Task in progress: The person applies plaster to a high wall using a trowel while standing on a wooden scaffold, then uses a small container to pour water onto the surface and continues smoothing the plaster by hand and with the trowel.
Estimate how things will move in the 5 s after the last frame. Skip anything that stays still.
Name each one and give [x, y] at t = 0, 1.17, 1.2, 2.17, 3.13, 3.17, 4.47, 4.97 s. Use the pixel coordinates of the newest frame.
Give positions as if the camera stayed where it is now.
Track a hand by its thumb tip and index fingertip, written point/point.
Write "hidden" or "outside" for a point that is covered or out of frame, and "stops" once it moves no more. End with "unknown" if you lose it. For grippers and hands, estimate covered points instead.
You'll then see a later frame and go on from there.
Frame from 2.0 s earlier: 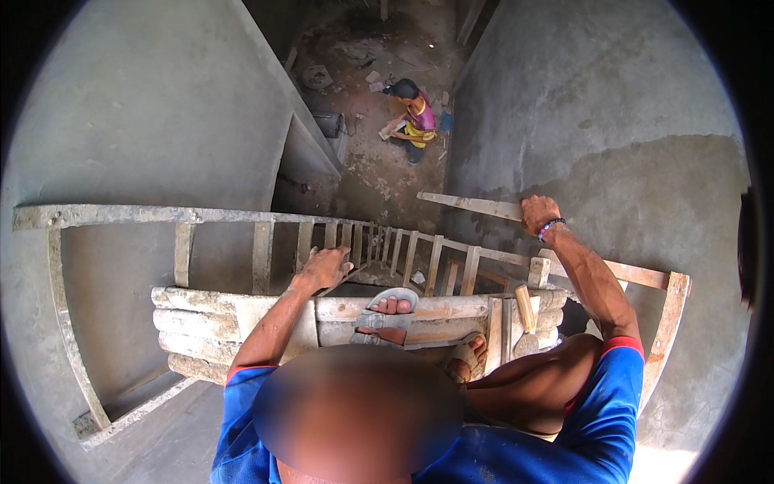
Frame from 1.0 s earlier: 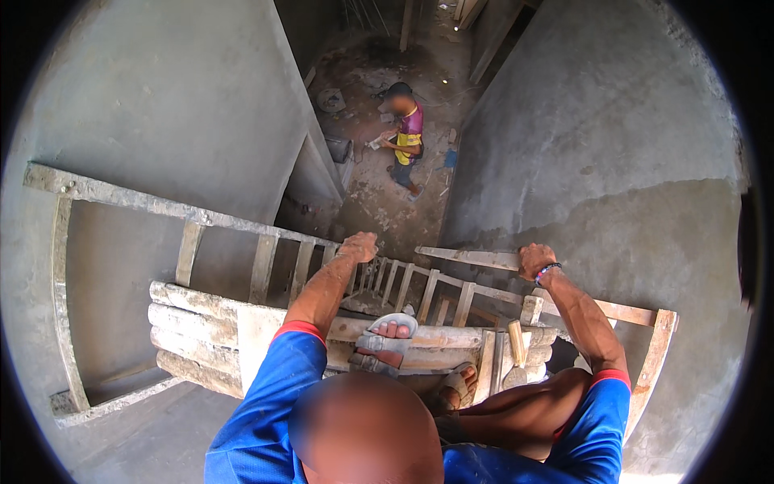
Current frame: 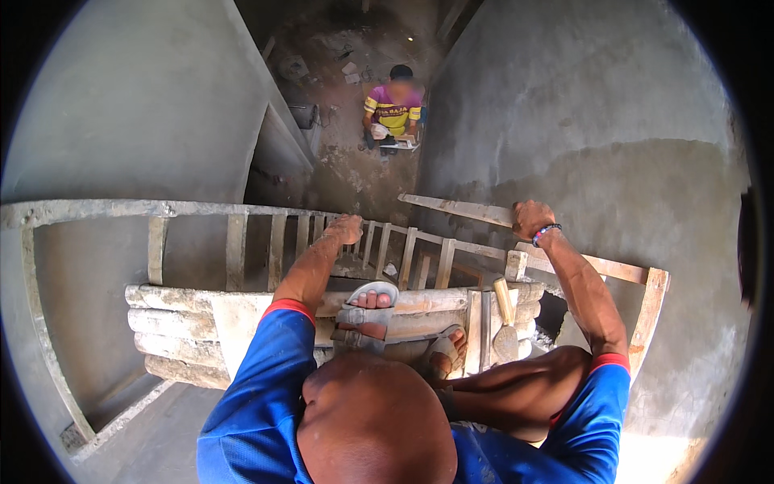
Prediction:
long wooden plank: [476, 212] [501, 225] [502, 225] [435, 201] [491, 221] [491, 222] [510, 233] [486, 223]
short white float: [380, 131] [380, 131] [380, 131] [490, 277] [161, 341] stops
brown wooden float: hidden hidden hidden hidden [348, 162] [348, 162] [408, 274] [190, 358]
left hand: [360, 237]/[358, 228] [305, 222]/[298, 215] [298, 221]/[292, 214] [538, 258]/[576, 205] [231, 249]/[214, 222] [257, 234]/[244, 208] [404, 332]/[414, 277] [190, 354]/[158, 325]
right hand: [516, 233]/[521, 221] [546, 241]/[549, 229] [544, 240]/[547, 227] [547, 243]/[552, 232] [539, 238]/[541, 222] [538, 239]/[541, 223] [540, 237]/[543, 227] [537, 237]/[537, 220]

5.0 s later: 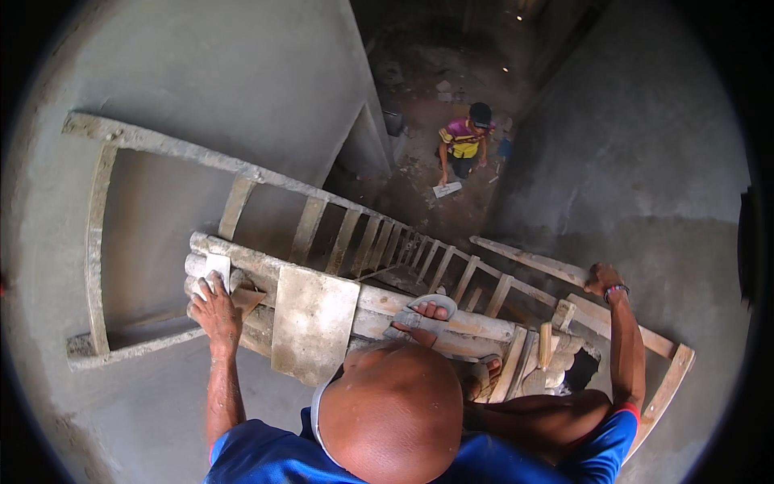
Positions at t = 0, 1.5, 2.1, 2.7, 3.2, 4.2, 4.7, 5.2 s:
long wooden plank: [547, 265] [546, 256] [542, 250] [531, 250] [555, 255] [578, 247] [688, 197] [589, 206]
long white float: [447, 189] [447, 189] [447, 189] [447, 189] [447, 189] [447, 189] [422, 173] [397, 158]
left hand: [239, 307]/[217, 272] [422, 242]/[415, 229] [419, 240]/[413, 229] [415, 246]/[407, 232] [471, 253]/[472, 226] [618, 286]/[643, 263] [621, 190]/[616, 106] [403, 126]/[357, 111]
right hand: [589, 290]/[594, 274] [578, 272]/[577, 274] [575, 268]/[574, 267] [565, 270]/[566, 271] [604, 292]/[603, 279] [630, 332]/[636, 291] [571, 196]/[558, 150] [653, 224]/[668, 184]

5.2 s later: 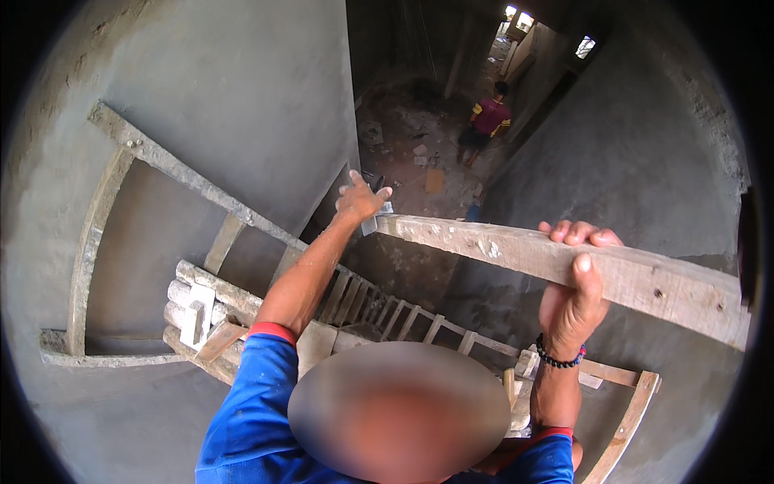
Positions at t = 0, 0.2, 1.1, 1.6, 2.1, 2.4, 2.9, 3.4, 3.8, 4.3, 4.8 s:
long wooden plank: [532, 254] [520, 268] [533, 265] [512, 264] [508, 271] [513, 269] [480, 277] [399, 286] [498, 328] [488, 348] [467, 381]
long white float: [375, 218] [376, 215] [316, 252] [182, 306] [182, 299] [179, 302] [181, 291] [178, 304] [178, 304] hidden hidden
left hand: [386, 190]/[346, 172] [376, 207]/[361, 206] [277, 326]/[288, 312] [157, 357]/[158, 350] [165, 345]/[168, 346] [169, 345]/[169, 348] [176, 329]/[165, 329] [327, 282]/[329, 246] [278, 268]/[288, 244] [283, 265]/[283, 259] [265, 281]/[282, 271]
right hand: [581, 261]/[595, 231] [591, 288]/[607, 251] [561, 256]/[576, 232] [575, 248]/[578, 226] [561, 254]/[566, 228] [542, 256]/[551, 228] [502, 268]/[520, 237] [531, 340]/[549, 239] [456, 315]/[461, 272] [410, 325]/[415, 296] [395, 348]/[400, 329]

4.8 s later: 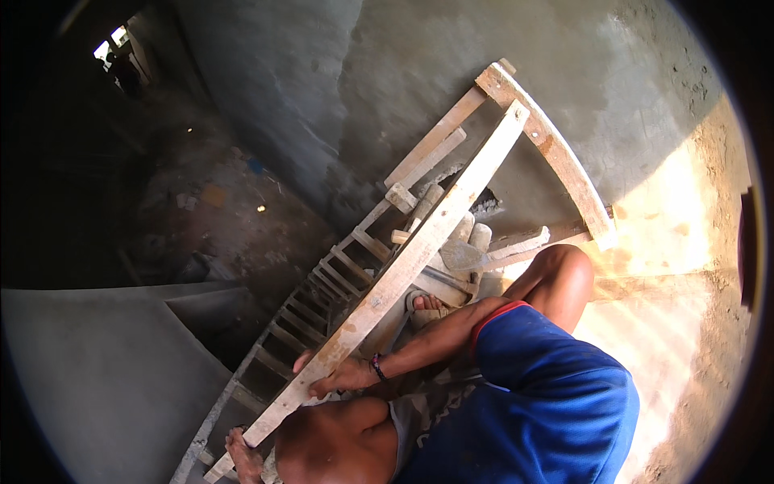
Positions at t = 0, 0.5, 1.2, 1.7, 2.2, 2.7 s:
long wooden plank: [387, 290] [407, 308] [375, 277] [367, 281] [342, 309] [333, 315]
left hand: [252, 446]/[244, 431] [273, 449]/[253, 432] [259, 441]/[251, 426] [259, 442]/[257, 427] [262, 424]/[261, 415] [256, 421]/[256, 416]
right hand: [311, 392]/[298, 372] [320, 402]/[311, 384] [290, 379]/[293, 385] [295, 362]/[300, 370] [307, 345]/[314, 360] [413, 244]/[409, 234]

